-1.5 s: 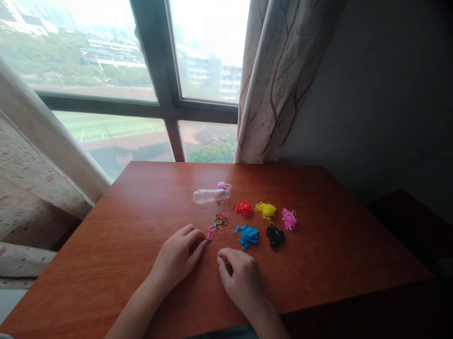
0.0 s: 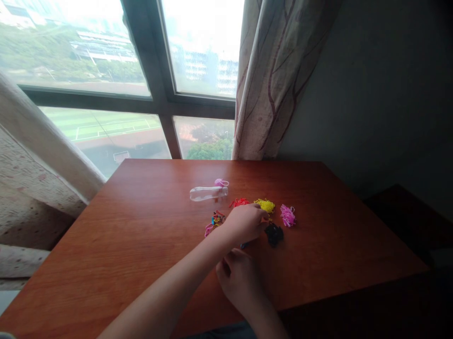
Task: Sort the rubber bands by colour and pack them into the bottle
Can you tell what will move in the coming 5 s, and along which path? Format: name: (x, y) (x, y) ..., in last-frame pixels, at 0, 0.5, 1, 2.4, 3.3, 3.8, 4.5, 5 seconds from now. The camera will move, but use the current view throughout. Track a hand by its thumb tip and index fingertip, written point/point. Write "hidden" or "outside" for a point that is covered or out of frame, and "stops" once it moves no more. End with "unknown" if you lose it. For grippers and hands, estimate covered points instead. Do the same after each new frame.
pink rubber band: (209, 227) (209, 227) (207, 229) (234, 228) (292, 213) hidden hidden hidden
left hand: (266, 223)/(267, 221) (211, 218)/(214, 218) (195, 225)/(199, 225) (198, 226)/(202, 228) (198, 225)/(201, 227) (198, 226)/(201, 227) (210, 230)/(212, 231) (211, 228)/(212, 230)
right hand: (224, 262)/(219, 266) (222, 252)/(217, 253) (211, 237)/(209, 236) (239, 232)/(237, 233) (295, 215)/(295, 215) (235, 242)/(229, 242) (222, 253)/(216, 257) (222, 254)/(217, 257)

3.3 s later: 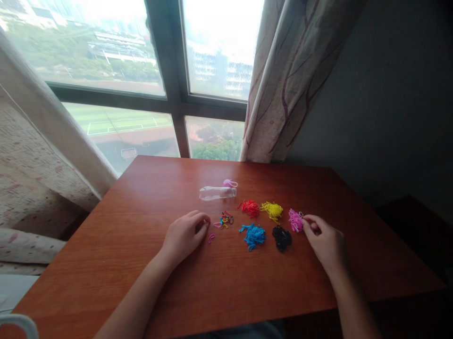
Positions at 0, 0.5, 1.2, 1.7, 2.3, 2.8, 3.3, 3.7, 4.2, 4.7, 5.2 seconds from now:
pink rubber band: (211, 238) (211, 238) (211, 238) (211, 238) (211, 238) (211, 238) (211, 238) (211, 238) (213, 238) (214, 246) (302, 234)
yellow rubber band: (222, 226) (222, 226) (222, 226) (224, 225) (235, 220) (273, 205) hidden hidden hidden hidden hidden
left hand: (206, 224)/(209, 226) (206, 224)/(209, 225) (218, 230)/(220, 230) (219, 227)/(219, 229) (229, 220)/(231, 223) (272, 206)/(273, 206) (233, 210)/(236, 213) (209, 222)/(212, 224) stops
right hand: (304, 220)/(303, 220) (243, 242)/(237, 242) (230, 253)/(223, 256) (230, 254)/(224, 257) (229, 255)/(223, 257) (229, 255)/(226, 260) (229, 254)/(222, 255) (230, 253)/(223, 256) (219, 241)/(214, 240) (221, 245)/(217, 250) (305, 237)/(306, 237)

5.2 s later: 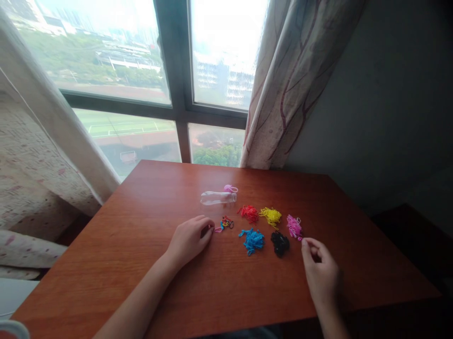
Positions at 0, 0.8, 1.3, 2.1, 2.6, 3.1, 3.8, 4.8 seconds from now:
pink rubber band: (300, 239) (299, 225) (299, 226) hidden hidden hidden hidden hidden
blue rubber band: (222, 226) (222, 226) (222, 226) (222, 226) (223, 231) (223, 226) (237, 228) hidden
left hand: (211, 228)/(213, 231) (211, 229)/(213, 231) (210, 229)/(213, 231) (218, 228)/(222, 223) (219, 230)/(220, 230) (221, 228)/(225, 226) (231, 225)/(235, 226) (214, 222)/(215, 223)
right hand: (303, 242)/(304, 243) (302, 226)/(303, 226) (303, 226)/(304, 226) (225, 259)/(219, 263) (228, 257)/(222, 259) (228, 256)/(223, 258) (224, 264)/(218, 267) (228, 253)/(223, 255)

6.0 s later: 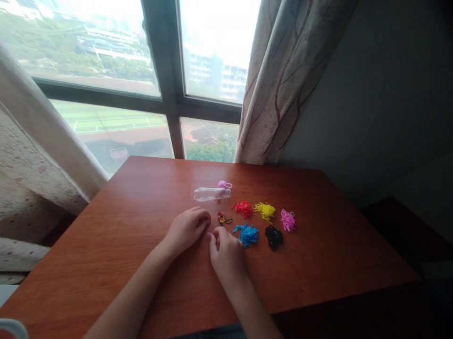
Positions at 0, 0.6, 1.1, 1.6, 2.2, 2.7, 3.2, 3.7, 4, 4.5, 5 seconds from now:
pink rubber band: (210, 235) (292, 229) (292, 216) hidden hidden hidden hidden hidden hidden hidden hidden
black rubber band: hidden hidden hidden hidden hidden hidden hidden (218, 224) (215, 223) (208, 227) (211, 230)
red rubber band: hidden hidden hidden hidden hidden hidden hidden (219, 221) (216, 224) (212, 227) (215, 230)
left hand: (206, 221)/(208, 224) (206, 222)/(209, 225) (202, 226)/(208, 227) (206, 226)/(212, 226) (221, 226)/(216, 225) (215, 224)/(213, 227) (214, 223)/(213, 226) (214, 224)/(213, 226) (212, 222)/(211, 224) (202, 225)/(200, 231) (206, 227)/(204, 233)
right hand: (214, 235)/(212, 239) (293, 232)/(293, 234) (294, 217)/(294, 217) (270, 235)/(265, 231) (229, 255)/(222, 255) (232, 254)/(225, 255) (233, 254)/(226, 254) (233, 254)/(226, 254) (233, 254)/(226, 254) (232, 254)/(225, 254) (221, 248)/(217, 235)

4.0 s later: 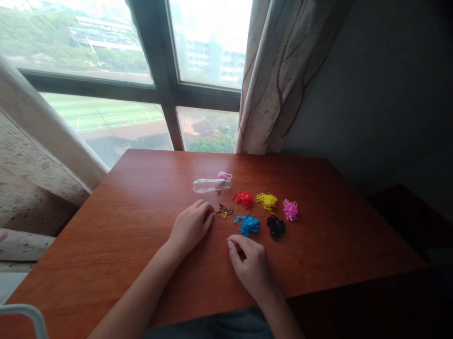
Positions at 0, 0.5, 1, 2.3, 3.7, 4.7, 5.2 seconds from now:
black rubber band: (214, 214) (208, 218) (211, 221) (247, 207) (280, 241) stops
left hand: (212, 213)/(211, 215) (202, 216)/(200, 222) (206, 218)/(204, 224) (245, 208)/(246, 212) (209, 212)/(213, 214) stops
right hand: (234, 244)/(226, 244) (233, 244)/(226, 244) (222, 238)/(218, 226) (222, 249)/(216, 249) (223, 237)/(219, 226) (264, 253)/(258, 246) (224, 229)/(221, 221)

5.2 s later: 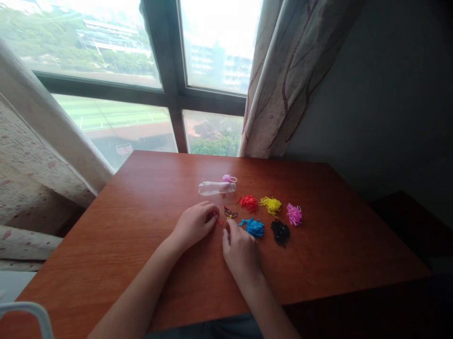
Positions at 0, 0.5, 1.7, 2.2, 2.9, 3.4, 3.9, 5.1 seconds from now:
red rubber band: (221, 223) (221, 223) (221, 223) (221, 223) (221, 220) (246, 200) hidden hidden
yellow rubber band: (229, 218) (230, 217) (279, 202) hidden hidden hidden hidden hidden
left hand: (215, 216)/(219, 218) (215, 217)/(218, 219) (214, 216)/(217, 218) (213, 217)/(217, 219) (217, 218)/(220, 221) (245, 202)/(246, 204) (232, 205)/(233, 206) (218, 218)/(220, 220)
right hand: (229, 232)/(226, 223) (230, 221)/(230, 223) (283, 203)/(280, 205) (263, 218)/(257, 216) (227, 252)/(218, 252) stops

